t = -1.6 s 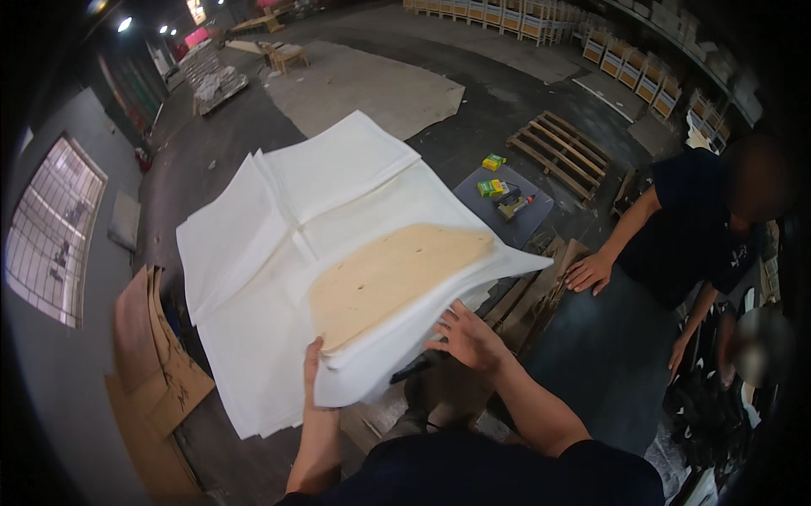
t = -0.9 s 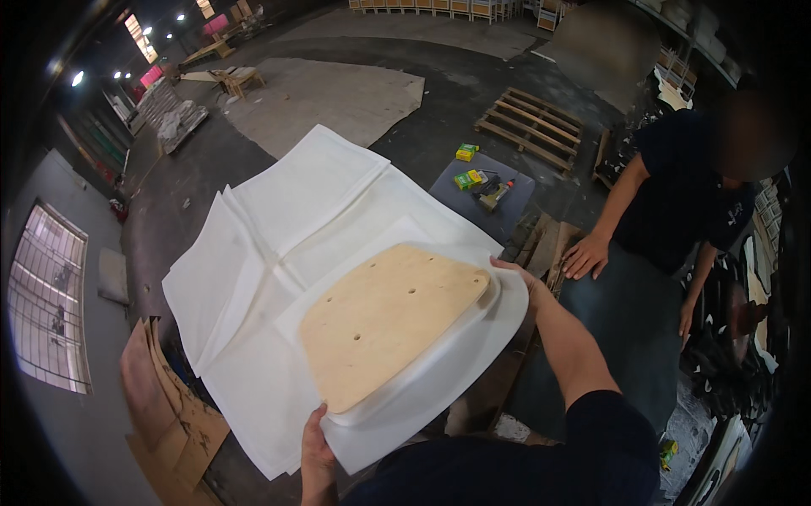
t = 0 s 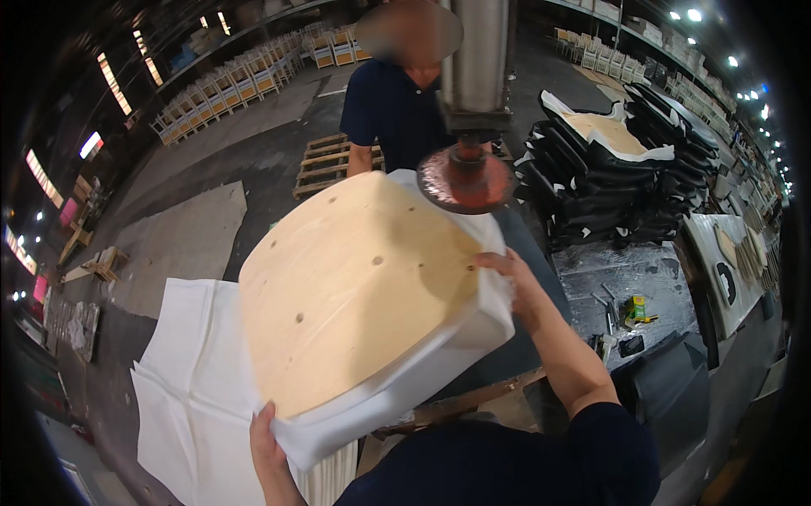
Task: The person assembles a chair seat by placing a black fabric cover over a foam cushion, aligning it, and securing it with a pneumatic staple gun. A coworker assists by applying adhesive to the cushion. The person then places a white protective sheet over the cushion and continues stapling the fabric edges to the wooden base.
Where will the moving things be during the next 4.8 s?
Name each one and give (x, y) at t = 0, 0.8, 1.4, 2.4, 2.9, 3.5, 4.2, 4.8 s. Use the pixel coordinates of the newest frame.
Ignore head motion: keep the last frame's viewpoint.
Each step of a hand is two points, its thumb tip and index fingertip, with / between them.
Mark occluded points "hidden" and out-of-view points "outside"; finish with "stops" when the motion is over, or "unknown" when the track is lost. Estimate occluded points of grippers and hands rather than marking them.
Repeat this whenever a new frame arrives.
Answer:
plywood seat with white padding: (361, 293) (453, 254) (450, 275) (452, 281) (459, 290) stops
black fabric cover: (526, 304) (526, 304) (526, 304) (526, 304) (526, 304) (479, 293) (421, 279) (423, 271)
left hand: (270, 404)/(275, 386) (348, 320)/(348, 307) (371, 344)/(370, 344) (390, 356)/(392, 357) (384, 362)/(377, 366) (372, 358)/(370, 363) (357, 349)/(357, 343) (367, 357)/(368, 354)
right hand: (478, 257)/(473, 249) (568, 247)/(543, 254) (549, 297)/(545, 292) (553, 305)/(551, 300) (547, 309)/(551, 298) (542, 307)/(559, 302) (554, 292)/(550, 293) (551, 296)/(555, 299)

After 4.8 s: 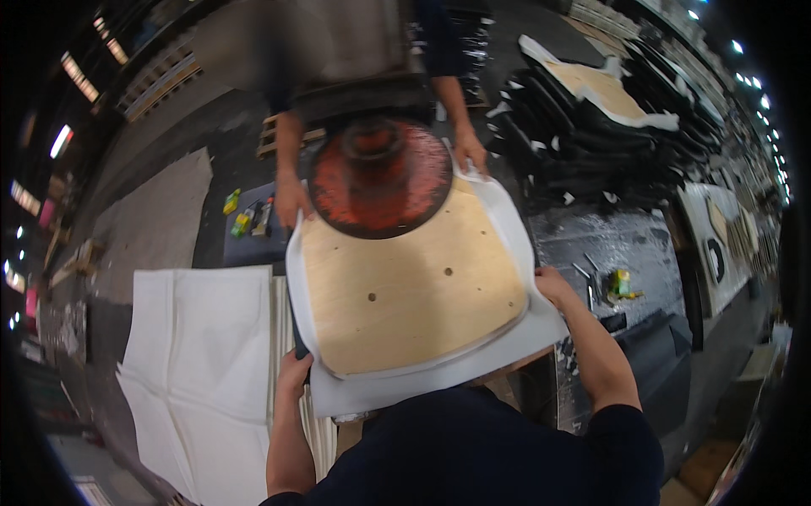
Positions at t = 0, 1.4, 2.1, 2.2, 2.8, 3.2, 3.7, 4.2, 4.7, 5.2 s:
black fabric cover: (299, 339) (289, 336) (295, 341) (296, 340) (300, 336) (292, 339) (296, 323) (309, 319) (326, 303) (326, 303)
left hand: (315, 350)/(317, 345) (316, 350)/(317, 354) (316, 349)/(315, 354) (315, 351)/(315, 356) (313, 350)/(314, 359) (312, 351)/(317, 363) (315, 344)/(324, 358) (309, 341)/(318, 360) (368, 303)/(359, 287) (392, 323)/(373, 289)
right hand: (520, 280)/(526, 280) (527, 277)/(532, 281) (526, 282)/(534, 284) (522, 283)/(532, 286) (526, 281)/(529, 285) (533, 280)/(533, 283) (534, 275)/(534, 285) (521, 276)/(531, 289) (460, 278)/(463, 264) (446, 300)/(455, 270)

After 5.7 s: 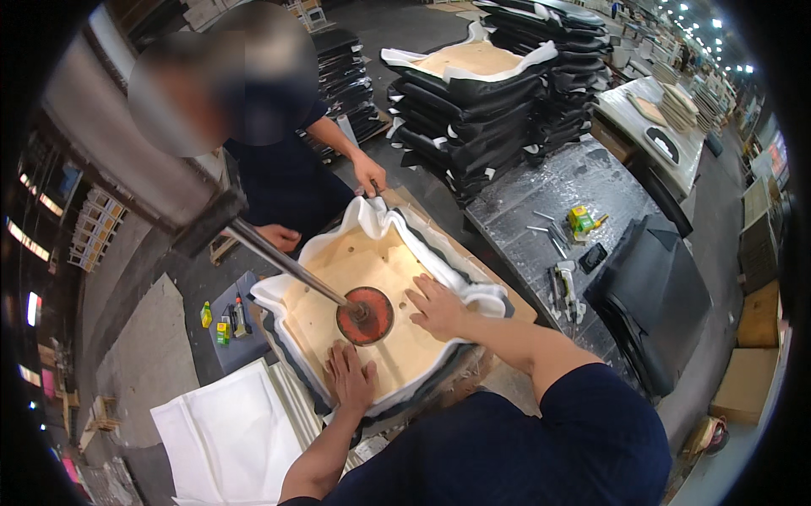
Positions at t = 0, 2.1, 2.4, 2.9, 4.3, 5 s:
plywood seat with white padding: (367, 310) (372, 321) (358, 320) (353, 325) (362, 316) (366, 325)
black fabric cover: (412, 392) (455, 376) (437, 379) (367, 425) (362, 421) (387, 423)
left hand: (373, 365)/(350, 343) (491, 317)/(510, 330) (344, 436)/(339, 443) (351, 420)/(367, 432) (339, 408)/(350, 411) (360, 449)/(374, 457)
right hand: (411, 318)/(409, 293) (494, 313)/(522, 319) (471, 321)/(475, 318) (375, 433)/(359, 423) (376, 426)/(372, 419) (435, 394)/(433, 402)

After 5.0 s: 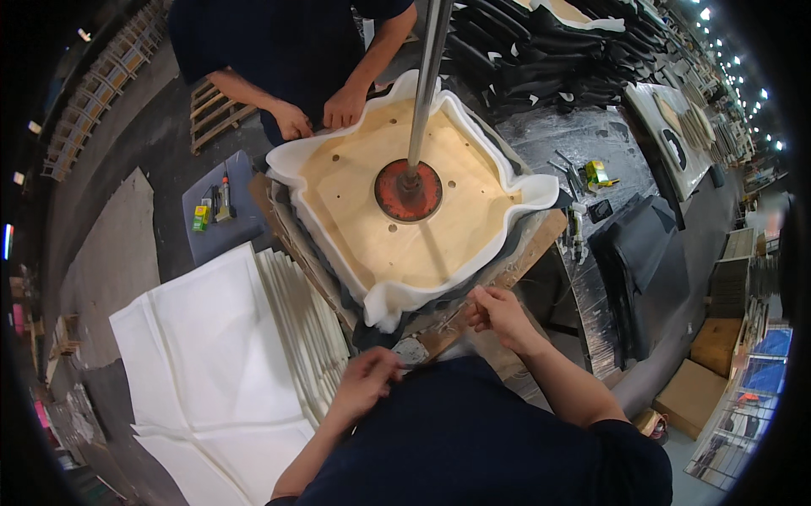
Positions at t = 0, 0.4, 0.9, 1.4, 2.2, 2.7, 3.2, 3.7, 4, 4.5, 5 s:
black fabric cover: (424, 316) (444, 300) (431, 299) (436, 299) (456, 296) (472, 283) (472, 288) (466, 295) (449, 303) (454, 295) (454, 295)
left hand: (390, 348)/(400, 361) (419, 302)/(447, 314) (407, 292)/(430, 302) (413, 296)/(433, 311) (433, 302)/(452, 314) (456, 281)/(481, 288) (458, 277)/(481, 291) (419, 303)/(441, 314) (359, 311)/(379, 324) (404, 314)/(408, 324) (520, 265)/(518, 250)
right hand: (473, 288)/(467, 299) (467, 267)/(462, 290) (441, 271)/(447, 302) (449, 275)/(457, 306) (499, 255)/(494, 275) (486, 248)/(487, 277) (487, 263)/(502, 293) (507, 248)/(511, 284) (520, 239)/(511, 267) (566, 257)/(561, 256) (576, 236)/(576, 232)

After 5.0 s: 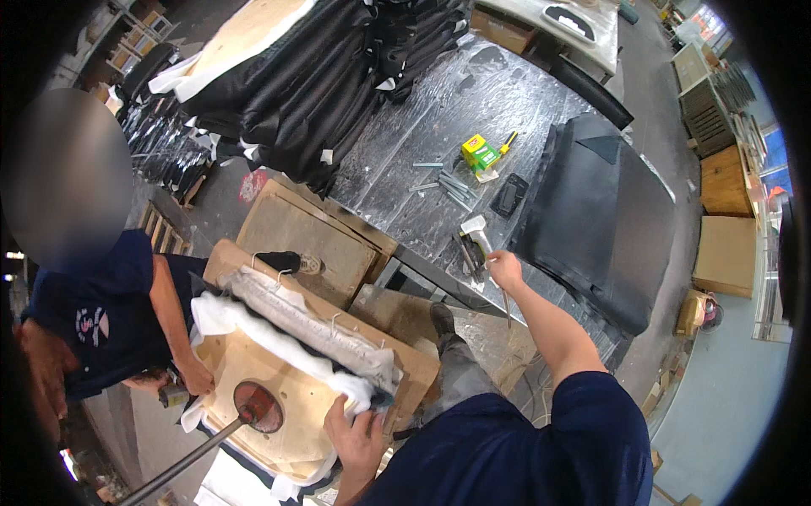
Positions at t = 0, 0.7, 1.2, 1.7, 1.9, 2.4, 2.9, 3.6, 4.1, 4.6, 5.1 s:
black fabric cover: (378, 402) (378, 402) (382, 378) (379, 364) (378, 357) (375, 348) (377, 354) (377, 359) (379, 360) (357, 406) (367, 382)
grey pneumatic staple gun: (475, 243) (473, 253) (488, 369) (417, 420) (401, 416) (352, 399) (343, 391) (337, 400) (336, 396) (334, 389) (330, 385)
left hand: (381, 423)/(370, 413) (388, 462)/(381, 455) (373, 426)/(353, 417) (347, 409)/(341, 406) (344, 401)/(338, 402) (339, 388)/(336, 387) (340, 393)/(336, 390) (331, 396)/(334, 396) (329, 396)/(332, 395) (343, 476)/(332, 473) (349, 453)/(338, 449)
right hand: (485, 264)/(486, 254) (470, 252)/(477, 232) (476, 369)/(482, 356) (409, 429)/(412, 407) (393, 428)/(397, 411) (354, 407)/(357, 400) (343, 401)/(352, 393) (338, 409)/(348, 403) (338, 410)/(343, 397) (335, 408)/(341, 389) (333, 403)/(336, 384)

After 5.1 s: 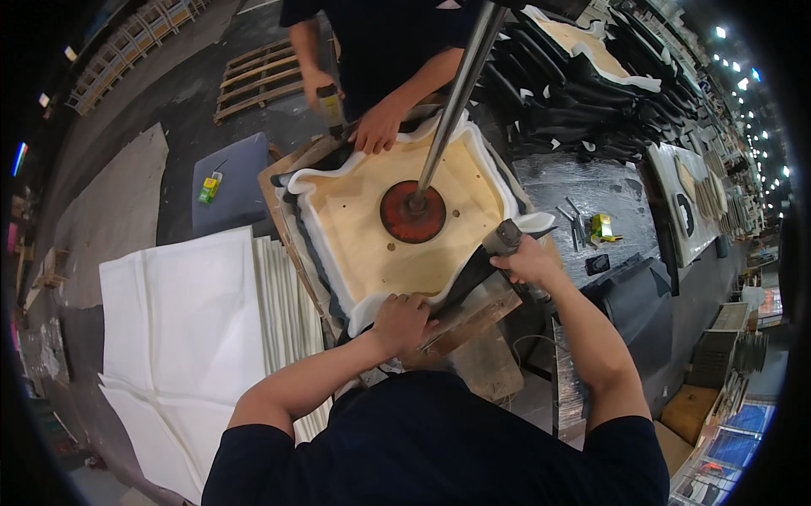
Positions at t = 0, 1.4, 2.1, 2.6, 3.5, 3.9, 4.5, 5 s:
black fabric cover: (459, 288) (447, 294) (438, 297) (433, 305) (480, 257) (482, 260) stops
grey pneumatic staple gun: (507, 245) (463, 313) (457, 305) (454, 300) (519, 261) (512, 253) (507, 250) (508, 259)
left hand: (433, 322)/(421, 313) (429, 299)/(419, 303) (431, 301)/(423, 305) (424, 298)/(419, 300) (482, 268)/(469, 261) (482, 263)/(475, 261) (478, 271)/(470, 267) (475, 270)/(472, 268)
right hand: (492, 261)/(499, 253) (444, 326)/(449, 319) (440, 319)/(445, 309) (436, 312)/(446, 298) (505, 270)/(508, 269) (500, 266)/(503, 261) (498, 262)/(501, 256) (497, 275)/(500, 268)

